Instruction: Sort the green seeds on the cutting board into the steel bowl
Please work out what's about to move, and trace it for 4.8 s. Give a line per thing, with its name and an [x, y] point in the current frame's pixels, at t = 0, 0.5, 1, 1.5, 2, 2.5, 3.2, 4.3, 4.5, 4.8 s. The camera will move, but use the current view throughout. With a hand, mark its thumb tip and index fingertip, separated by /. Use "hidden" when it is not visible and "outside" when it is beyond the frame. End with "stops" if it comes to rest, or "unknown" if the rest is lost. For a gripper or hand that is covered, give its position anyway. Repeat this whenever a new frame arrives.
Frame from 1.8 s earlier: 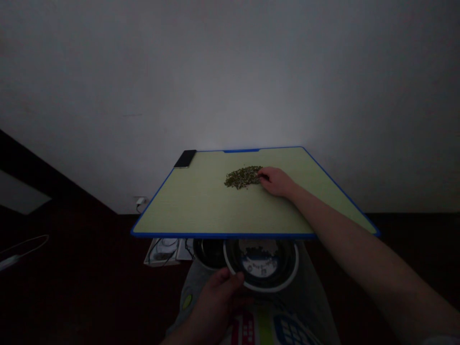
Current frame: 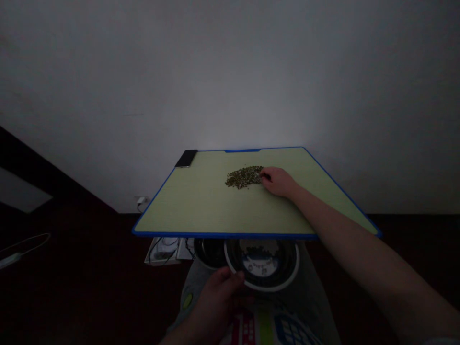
clear plastic scraper: [258, 177] [257, 178] [256, 179] [254, 179] [252, 180] [254, 180] [271, 179] [258, 182] [256, 184] [255, 186]
right hand: [263, 178]/[259, 178] [262, 179]/[258, 179] [261, 179]/[256, 180] [260, 180]/[254, 180] [257, 180]/[252, 180] [260, 182]/[254, 183] [277, 181]/[274, 182] [261, 183]/[259, 183] [260, 184]/[257, 182] [259, 185]/[255, 184]

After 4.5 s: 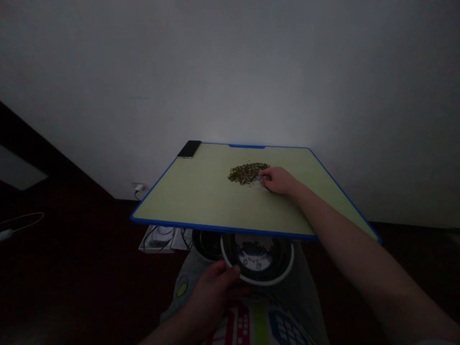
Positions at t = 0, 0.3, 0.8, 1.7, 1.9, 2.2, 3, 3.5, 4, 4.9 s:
clear plastic scraper: [258, 181] [257, 184] [255, 186] [258, 208] [257, 214] [256, 224] [267, 194] [262, 187] [259, 185] [262, 179]
right hand: [262, 181]/[259, 180] [262, 183]/[257, 181] [260, 185]/[255, 184] [264, 208]/[262, 211] [264, 216]/[263, 219] [262, 224]/[261, 228] [270, 193]/[269, 194] [266, 188]/[265, 188] [265, 185]/[262, 185] [266, 182]/[264, 182]

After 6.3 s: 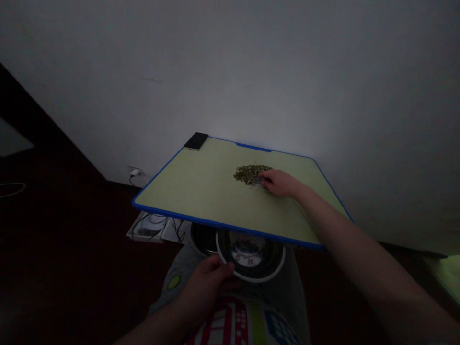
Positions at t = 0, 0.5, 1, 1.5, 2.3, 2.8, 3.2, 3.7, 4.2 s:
clear plastic scraper: [257, 183] [255, 188] [248, 198] [247, 217] [261, 217] [265, 191] [256, 187] [261, 189] [269, 198]
right hand: [263, 182]/[257, 181] [261, 187]/[255, 185] [251, 197]/[246, 195] [251, 216]/[245, 216] [267, 217]/[263, 216] [271, 192]/[270, 192] [263, 186]/[261, 187] [267, 189]/[265, 188] [274, 197]/[272, 197]

